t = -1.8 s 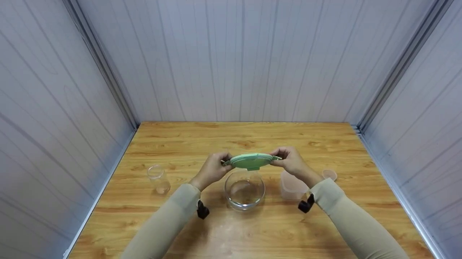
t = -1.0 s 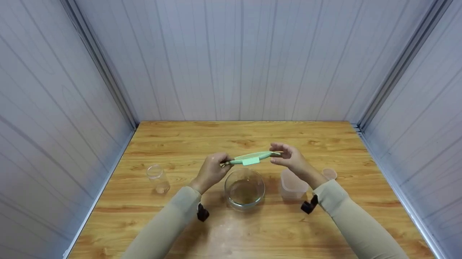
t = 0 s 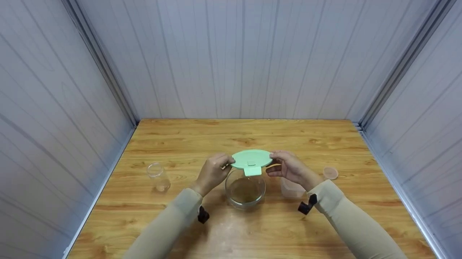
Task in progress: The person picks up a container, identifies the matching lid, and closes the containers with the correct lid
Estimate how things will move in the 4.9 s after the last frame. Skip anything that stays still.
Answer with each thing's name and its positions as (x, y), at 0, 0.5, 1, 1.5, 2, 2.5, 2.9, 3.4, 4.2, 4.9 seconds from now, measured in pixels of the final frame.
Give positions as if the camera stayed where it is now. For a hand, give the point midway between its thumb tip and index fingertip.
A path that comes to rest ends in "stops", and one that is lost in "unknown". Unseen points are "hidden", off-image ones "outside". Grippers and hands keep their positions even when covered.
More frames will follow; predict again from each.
round green lid with clip tabs: (252, 159) (253, 161) (251, 163) (250, 165) (247, 171) (246, 177) (245, 181) stops
left hand: (231, 163) (233, 165) (233, 162) (230, 163) (229, 164) (228, 170) (227, 174) (226, 177) stops
right hand: (267, 155) (265, 156) (265, 157) (265, 161) (262, 165) (259, 171) (259, 174) (259, 177) stops

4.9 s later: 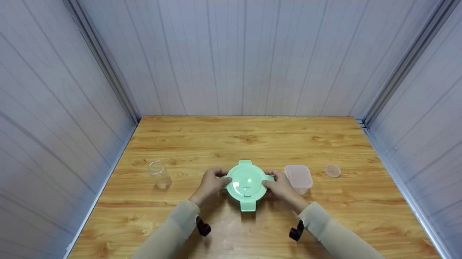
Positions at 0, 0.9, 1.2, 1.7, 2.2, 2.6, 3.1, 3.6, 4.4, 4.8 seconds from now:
left hand: (228, 176) (229, 174) (235, 167) stops

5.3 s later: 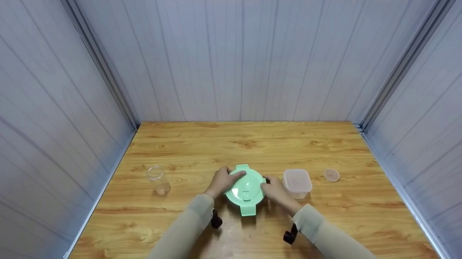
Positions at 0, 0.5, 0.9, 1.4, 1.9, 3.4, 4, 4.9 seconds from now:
left hand: (237, 173) (237, 173) (237, 173) (232, 173) (227, 180) (224, 186) (226, 186) (227, 182)
right hand: (260, 179) (247, 174) (246, 177) (246, 177) (246, 177) (246, 177) (247, 177) (250, 179)

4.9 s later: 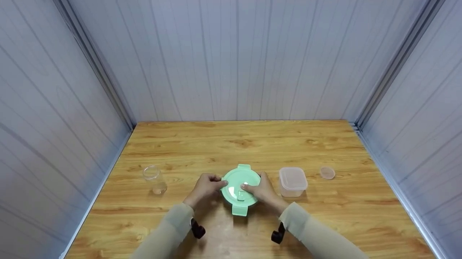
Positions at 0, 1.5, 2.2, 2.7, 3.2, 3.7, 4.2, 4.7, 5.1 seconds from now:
right hand: (246, 178) (240, 167) (248, 170) (254, 174) (252, 171) (253, 175) (256, 177) stops

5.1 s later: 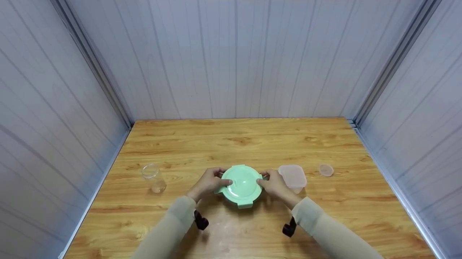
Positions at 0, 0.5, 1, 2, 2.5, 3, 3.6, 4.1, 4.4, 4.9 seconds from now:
left hand: (229, 176) (229, 176) (229, 176) (228, 174) (222, 178) (221, 183) stops
right hand: (256, 177) (256, 176) (256, 177) (253, 171) (246, 170) (245, 173) stops

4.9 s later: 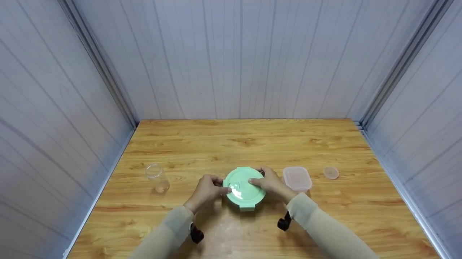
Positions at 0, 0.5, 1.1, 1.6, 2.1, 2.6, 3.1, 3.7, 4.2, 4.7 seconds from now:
round green lid with clip tabs: (245, 187) (245, 187) (245, 187) (245, 187) (245, 187) (245, 187) (245, 187) (244, 181) (243, 171) (243, 162)
round clear glass container: (245, 191) (245, 190) (245, 191) (245, 190) (245, 191) (245, 190) (245, 190) (244, 185) (243, 175) (243, 167)
left hand: (227, 186) (226, 186) (227, 186) (227, 186) (227, 184) (227, 183) (227, 185) (227, 178) (224, 167) (225, 159)
right hand: (249, 176) (249, 176) (249, 176) (249, 175) (249, 174) (257, 175) (263, 182) (261, 176) (259, 166) (261, 160)

